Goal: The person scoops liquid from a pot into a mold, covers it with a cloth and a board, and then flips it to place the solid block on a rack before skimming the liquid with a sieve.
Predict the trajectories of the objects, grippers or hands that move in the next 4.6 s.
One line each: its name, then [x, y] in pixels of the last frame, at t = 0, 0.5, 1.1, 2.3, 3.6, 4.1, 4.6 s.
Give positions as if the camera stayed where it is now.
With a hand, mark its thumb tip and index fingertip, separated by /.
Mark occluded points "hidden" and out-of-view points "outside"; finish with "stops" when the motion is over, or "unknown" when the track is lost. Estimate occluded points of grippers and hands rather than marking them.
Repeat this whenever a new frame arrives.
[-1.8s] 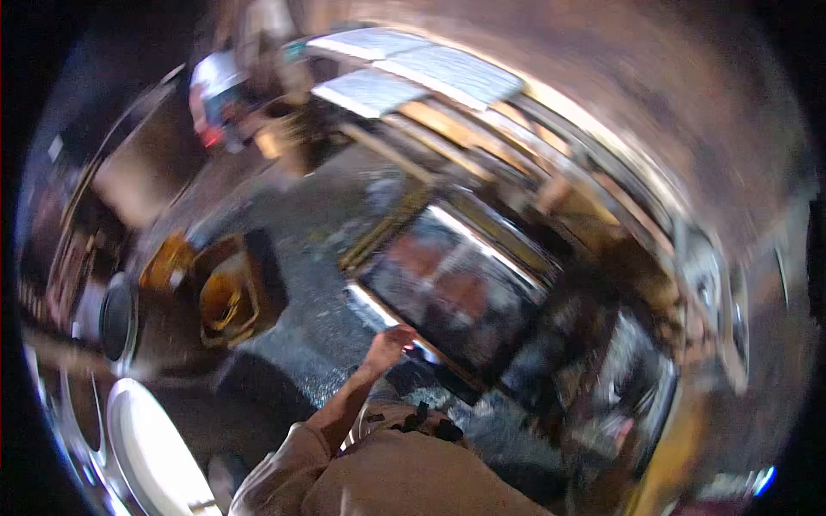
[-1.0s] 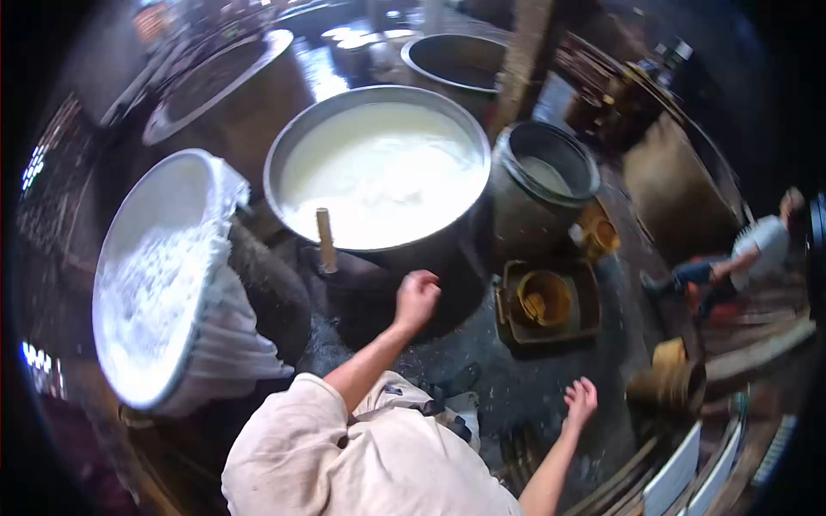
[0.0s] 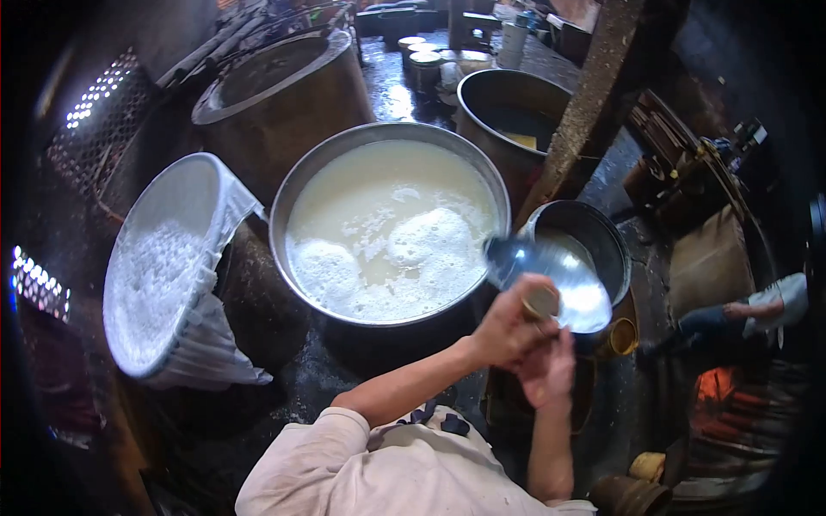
metal ladle with wooden handle: [550, 284] [589, 209] [587, 240] [578, 222] [431, 250] [445, 180] [376, 184]
left hand: [549, 318]/[546, 290] [425, 278]/[431, 260] [329, 362]/[331, 364] [310, 297]/[308, 306] [315, 297]/[308, 308] [319, 305]/[318, 316] [321, 375]/[318, 374]
right hand: [571, 325]/[529, 319] [551, 268]/[552, 270] [602, 276]/[613, 272] [595, 271]/[598, 273] [457, 283]/[460, 283] [460, 218]/[462, 219] [382, 219]/[383, 219]

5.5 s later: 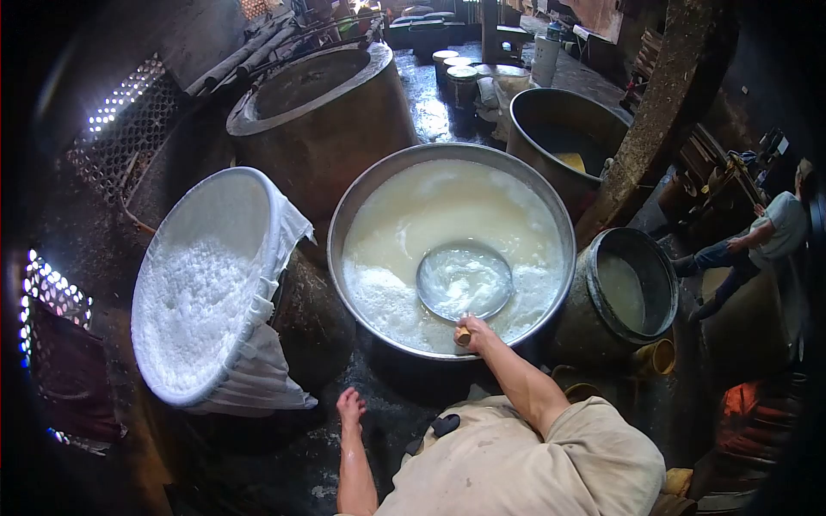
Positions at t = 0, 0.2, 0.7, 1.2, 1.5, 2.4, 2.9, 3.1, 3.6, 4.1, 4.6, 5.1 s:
metal ladle with wooden handle: [465, 283] [487, 274] [491, 229] [439, 221] [415, 243] [476, 272] [459, 239] [445, 234] [445, 264] [518, 218] [364, 255] [368, 350]
left hand: [356, 390]/[354, 386] [377, 353]/[353, 342] [408, 349]/[365, 326] [407, 349]/[366, 326] [407, 348]/[368, 325] [409, 348]/[372, 325] [408, 349]/[370, 322] [410, 350]/[370, 322] [408, 347]/[369, 322] [407, 346]/[367, 324] [403, 353]/[364, 344] [432, 512]/[429, 514]
right hand: [456, 319]/[461, 316] [479, 312]/[483, 310] [486, 269]/[488, 269] [435, 257]/[438, 257] [411, 277]/[412, 277] [459, 311]/[462, 311] [447, 278]/[450, 278] [435, 273]/[438, 274] [470, 292]/[473, 291] [554, 240]/[557, 234] [438, 254]/[423, 230] [395, 318]/[364, 327]

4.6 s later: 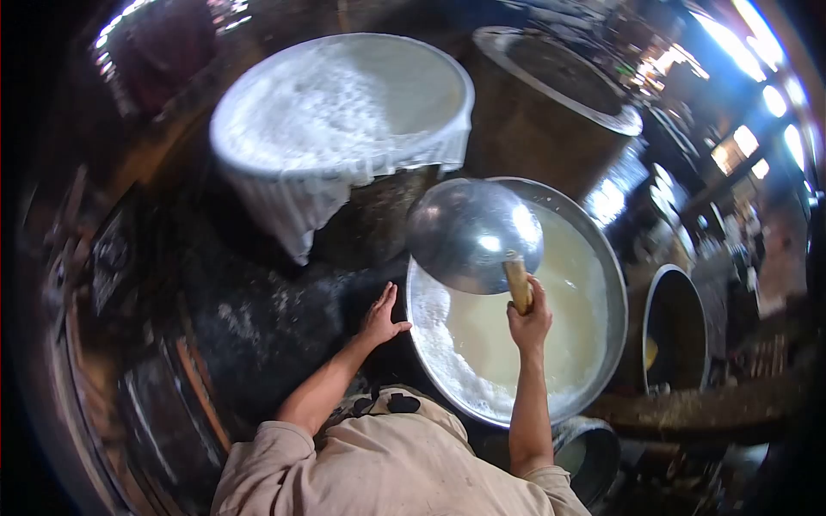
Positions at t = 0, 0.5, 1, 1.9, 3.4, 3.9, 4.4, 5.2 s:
metal ladle with wooden handle: [476, 237] [389, 291] hidden hidden hidden hidden hidden hidden
worn press board with two shiny battens: hidden [169, 422] [169, 422] [166, 424] [105, 261] stops
dark plaid cloth: hidden hidden hidden hidden [160, 414] [160, 414] [178, 468] [126, 430]
left hand: [406, 323]/[392, 284] [271, 426]/[267, 423] [241, 478]/[247, 476] [223, 482]/[232, 484] [108, 318]/[113, 321] [167, 410]/[171, 419] [204, 461]/[204, 470] [193, 467]/[198, 476]
right hand: [517, 303]/[532, 278] [434, 298]/[408, 276] [361, 279]/[365, 266] [161, 352]/[163, 343] [142, 197]/[147, 201] [157, 294]/[162, 297] [168, 461]/[160, 453] [154, 415]/[151, 430]

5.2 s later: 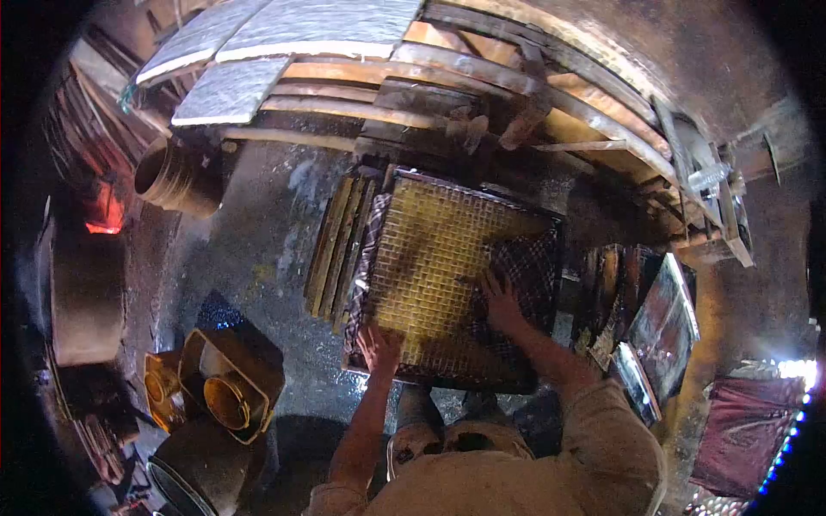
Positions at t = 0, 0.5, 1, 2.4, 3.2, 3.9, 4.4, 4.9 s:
yellow woven mat: [452, 281] [452, 281] [601, 293] [662, 332] stops
dark plaid cloth: [511, 286] [614, 319] [627, 416] [472, 291] [492, 259] [477, 278] [465, 342] [442, 426]
left hand: [392, 331]/[378, 321] [372, 317]/[363, 306] [699, 344]/[694, 317] [365, 288]/[369, 273] [371, 148]/[372, 152] [392, 213]/[393, 193] [408, 295]/[418, 276] [355, 475]/[351, 467]
right hand: [491, 303]/[482, 274] [607, 329]/[603, 324] [585, 390]/[578, 383] [543, 315]/[548, 308] [605, 218]/[602, 216] [559, 249]/[558, 240] [548, 373]/[551, 361] [526, 490]/[525, 485]

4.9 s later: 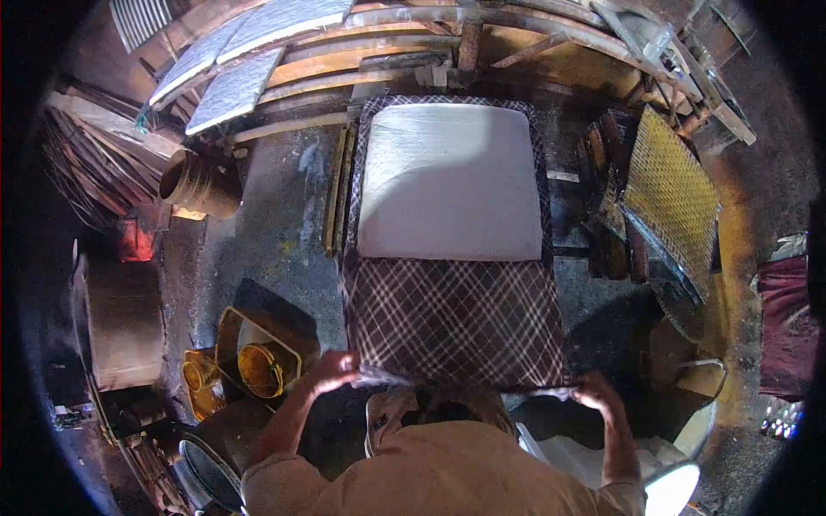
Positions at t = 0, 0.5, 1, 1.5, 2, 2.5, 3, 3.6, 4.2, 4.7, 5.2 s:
dark plaid cloth: [452, 303] [446, 278] [369, 119] [387, 46] [366, 35] stops
dark wooden board with yellow-brown battens: [334, 190] [334, 190] [334, 190] [334, 190] [334, 190] [334, 190] [323, 191] [299, 183] [405, 197] [446, 169] [447, 165]
left hand: [361, 368]/[360, 363] [337, 242]/[338, 246] [352, 130]/[352, 145] [335, 106]/[337, 112] [341, 206]/[343, 218] [361, 235]/[357, 236] [311, 294]/[315, 294] [287, 308]/[293, 305] [320, 263]/[322, 273] [358, 202]/[350, 216] [393, 186]/[379, 165]
right hand: [570, 381]/[569, 376] [558, 250]/[559, 247] [550, 180]/[546, 179] [549, 201]/[541, 197] [560, 229]/[560, 229] [511, 170]/[513, 164] [329, 224]/[332, 222] [301, 182]/[313, 176] [517, 231]/[519, 236] [545, 209]/[542, 213] [506, 183]/[519, 158]

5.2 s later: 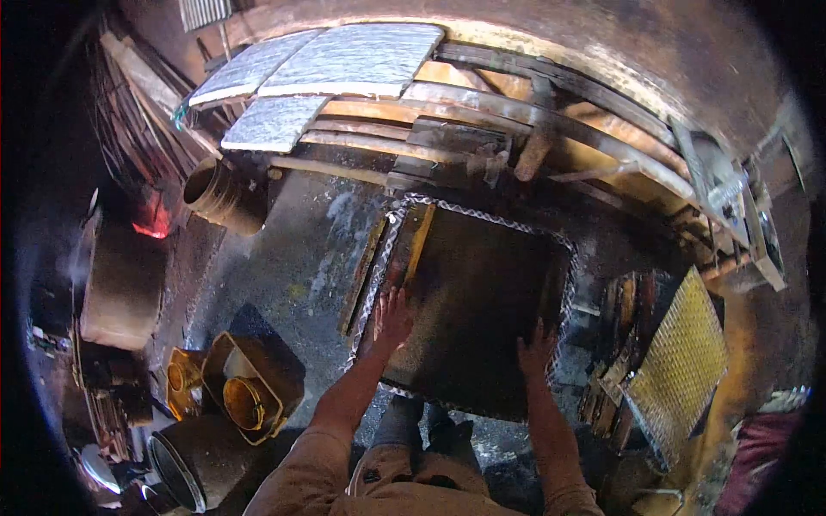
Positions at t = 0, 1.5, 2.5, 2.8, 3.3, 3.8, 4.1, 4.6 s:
dark plaid cloth: [377, 284] [342, 284] [477, 317] [475, 318] [525, 382] [435, 441] [270, 400] [380, 422]
dark wooden board with yellow-brown battens: [470, 307] [469, 314] [529, 333] [537, 342] [535, 350] hidden hidden hidden
black base board: hidden hidden hidden hidden hidden [566, 369] [400, 322] [427, 322]
left hand: [408, 313]/[400, 287] [417, 393]/[416, 388] [421, 317]/[406, 322] [517, 345]/[509, 324] [579, 398]/[570, 364] [453, 361]/[482, 339] [383, 398]/[399, 388] [323, 396]/[320, 391]
right hand: [523, 338]/[544, 317] [476, 214]/[486, 210] [568, 408]/[568, 406] [567, 401]/[564, 401] [583, 393]/[576, 395] [465, 445]/[495, 403] [346, 432]/[343, 399] [476, 406]/[478, 392]

